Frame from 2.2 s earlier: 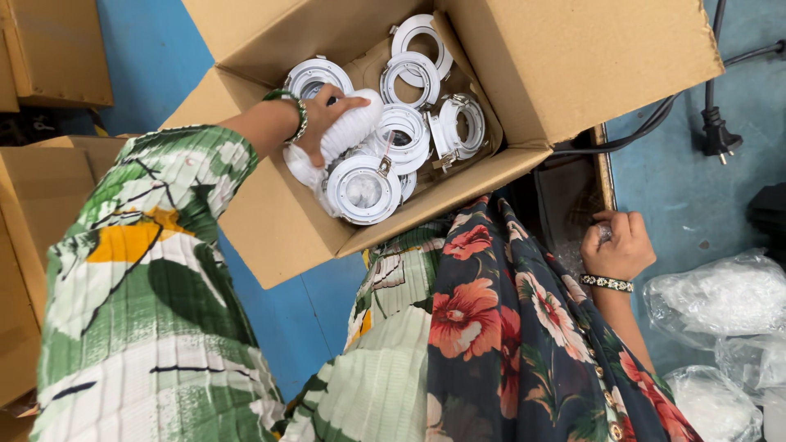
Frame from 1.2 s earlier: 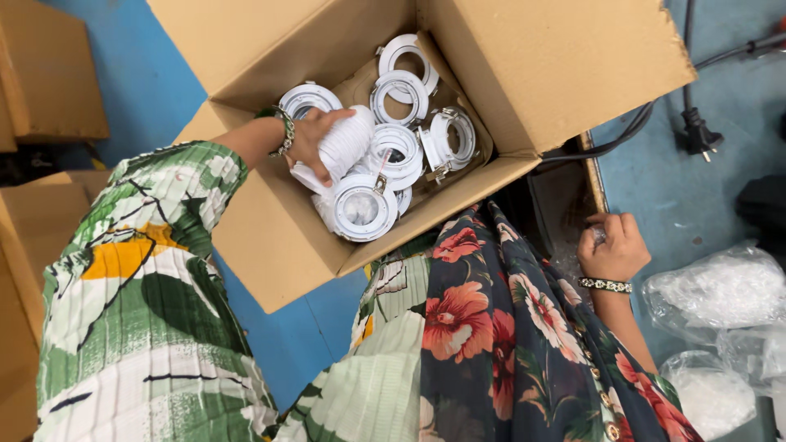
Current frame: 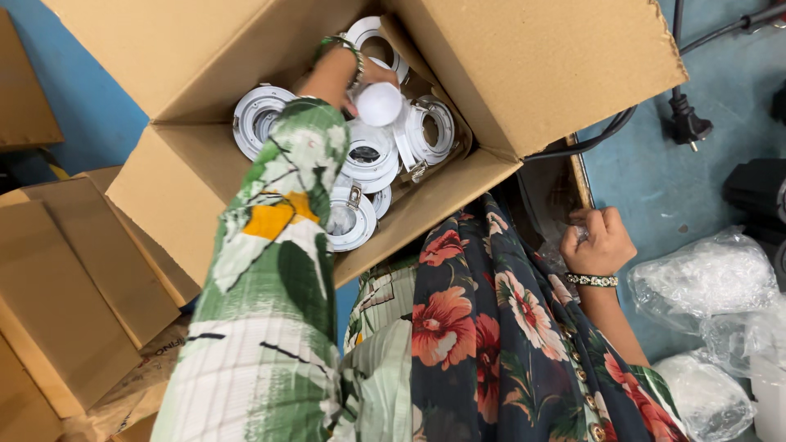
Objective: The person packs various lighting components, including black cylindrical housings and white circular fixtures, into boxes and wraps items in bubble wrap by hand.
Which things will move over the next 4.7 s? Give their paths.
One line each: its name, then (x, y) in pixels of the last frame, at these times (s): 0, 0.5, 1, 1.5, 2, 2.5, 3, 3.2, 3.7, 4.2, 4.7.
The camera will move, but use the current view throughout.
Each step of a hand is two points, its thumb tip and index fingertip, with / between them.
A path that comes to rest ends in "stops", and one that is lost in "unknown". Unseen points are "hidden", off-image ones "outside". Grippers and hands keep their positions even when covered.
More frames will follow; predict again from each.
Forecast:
stack of white discs: (377, 103) (398, 110) (391, 102) stops
small clear plastic bag: hidden hidden hidden (372, 125) (511, 187) (735, 261) (690, 245) (646, 222) (611, 273) (548, 296) (308, 88)
crumpled clear plastic wrap: (577, 233) (580, 235) (584, 227) (584, 228) (534, 241) (598, 273) (603, 281) (606, 285) (680, 316) (624, 320) (631, 300)
left hand: (400, 86)/(375, 94) (418, 77)/(381, 56) (386, 132)/(368, 102) (383, 108)/(374, 101) (415, 173)/(413, 163) (584, 207)/(604, 203) (587, 207)/(590, 209) (579, 212)/(595, 196) (574, 255)/(617, 210) (545, 266)/(567, 261) (298, 82)/(298, 68)
right hand: (578, 225)/(576, 218) (578, 225)/(578, 219) (582, 220)/(581, 217) (582, 221)/(580, 217) (518, 226)/(529, 216) (605, 236)/(616, 236) (605, 274)/(609, 272) (616, 282)/(618, 281) (704, 296)/(690, 299) (653, 284)/(645, 284) (694, 273)/(690, 276)

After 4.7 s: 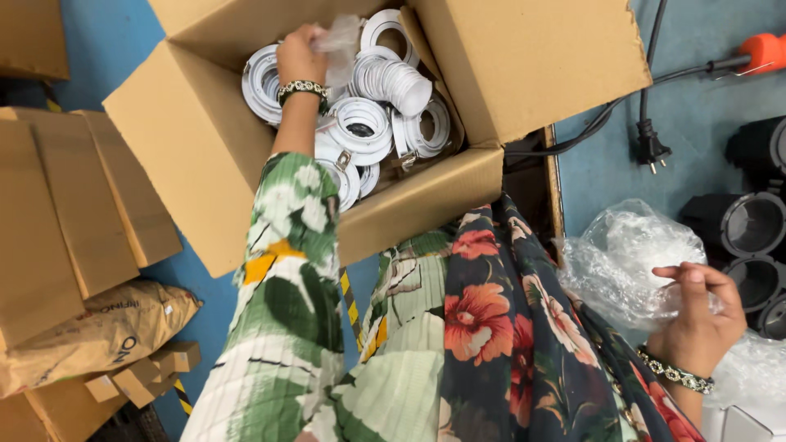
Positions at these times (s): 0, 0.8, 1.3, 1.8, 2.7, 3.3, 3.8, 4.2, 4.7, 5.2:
stack of white ring fixtures: (270, 82) (302, 48) (277, 77) (278, 61) (396, 36) stops
small clear plastic bag: (340, 43) (355, 22) (355, 22) (355, 22) (355, 22) (355, 22) (355, 22) (355, 22) hidden hidden
black cylindrical housing: hidden hidden hidden hidden (264, 65) (303, 56) (298, 52) (319, 42) (478, 169) (759, 429)
clear plastic wrapper: hidden hidden hidden hidden (264, 65) (306, 56) (302, 52) (323, 42) (478, 162) (755, 430)
crumpled clear plastic wrap: (626, 295) (567, 284) (566, 282) (576, 277) (567, 279) (571, 272) (574, 274) (581, 271) (588, 304) hidden
left hand: (318, 43)/(320, 29) (346, 65)/(307, 63) (319, 73)/(296, 73) (314, 78)/(286, 62) (401, 51)/(388, 29) (310, 50)/(298, 40) (319, 76)/(296, 49) (315, 62)/(290, 37) (448, 165)/(435, 153) (700, 423)/(719, 384)
right hand: (690, 273)/(685, 276) (594, 249)/(599, 255) (601, 251)/(605, 257) (601, 250)/(605, 258) (599, 251)/(601, 258) (610, 255)/(613, 260) (607, 258)/(610, 263) (584, 247)/(587, 254) (611, 277)/(623, 270) (717, 425)/(711, 361)

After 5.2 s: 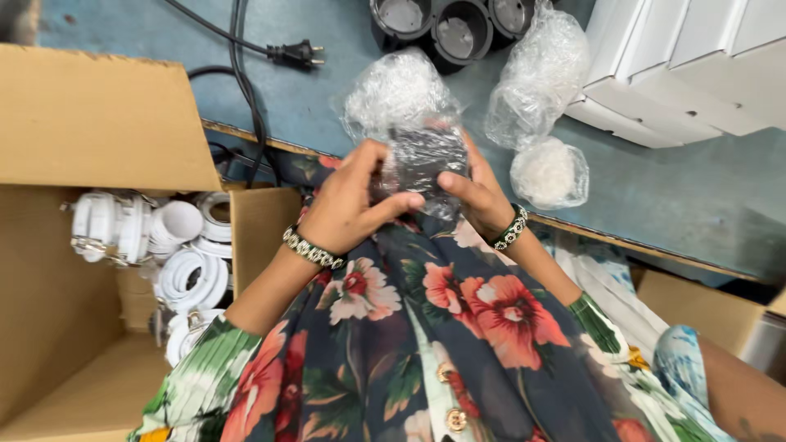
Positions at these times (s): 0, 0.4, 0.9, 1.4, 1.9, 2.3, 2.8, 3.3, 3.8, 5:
black cylindrical housing: (421, 162) (478, 147) (499, 155) (510, 148) (500, 149) (505, 157) (469, 149) (466, 151) (448, 104) outside
clear plastic wrapper: (421, 166) (477, 152) (490, 154) (496, 147) (492, 149) (501, 157) (472, 148) (501, 155) (494, 102) (572, 165)
left hand: (416, 198)/(390, 163) (406, 149)/(399, 139) (423, 128)/(425, 126) (446, 174)/(434, 128) (434, 159)/(437, 152) (451, 162)/(453, 146) (442, 158)/(448, 149) (423, 162)/(430, 157) (420, 139)/(425, 122) outside
right hand: (445, 178)/(433, 130) (526, 149)/(494, 139) (511, 173)/(493, 122) (517, 173)/(515, 114) (512, 164)/(488, 128) (564, 167)/(512, 120) (504, 141)/(499, 139) (558, 118)/(541, 120) (496, 139)/(485, 144) (599, 130)/(582, 112)

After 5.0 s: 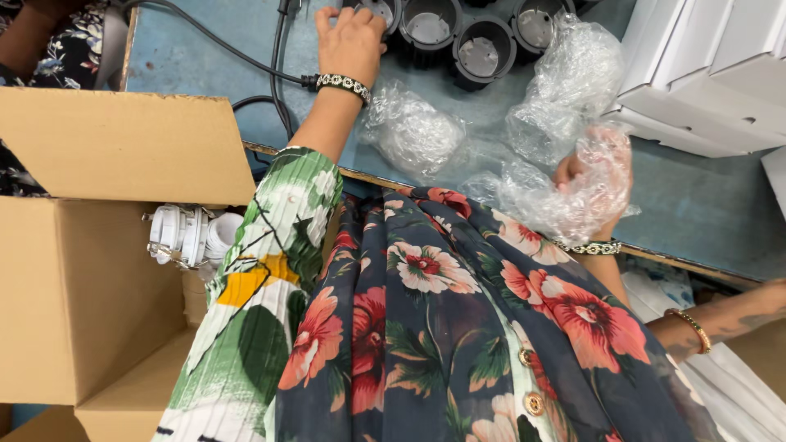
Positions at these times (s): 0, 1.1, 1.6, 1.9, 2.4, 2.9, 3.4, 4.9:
clear plastic wrapper: (577, 190) (480, 186) (436, 140) (450, 130) (527, 192) (496, 156) (512, 163) hidden
small bag of wadded plastic: (592, 200) (592, 200) (592, 200) (555, 186) (526, 178) (499, 151) (513, 159) (452, 175)
left hand: (385, 45)/(382, 28) (512, 190)/(503, 123) (441, 145)/(426, 96) (435, 152)/(421, 50) (490, 201)/(539, 170) (493, 154)/(500, 135) (505, 168)/(502, 160) (279, 348)/(257, 322)
right hand: (609, 150)/(590, 133) (483, 146)/(479, 135) (625, 185)/(664, 159) (576, 181)/(583, 177) (572, 147)/(549, 142) (519, 163)/(503, 161) (528, 158)/(517, 155) (441, 213)/(446, 181)

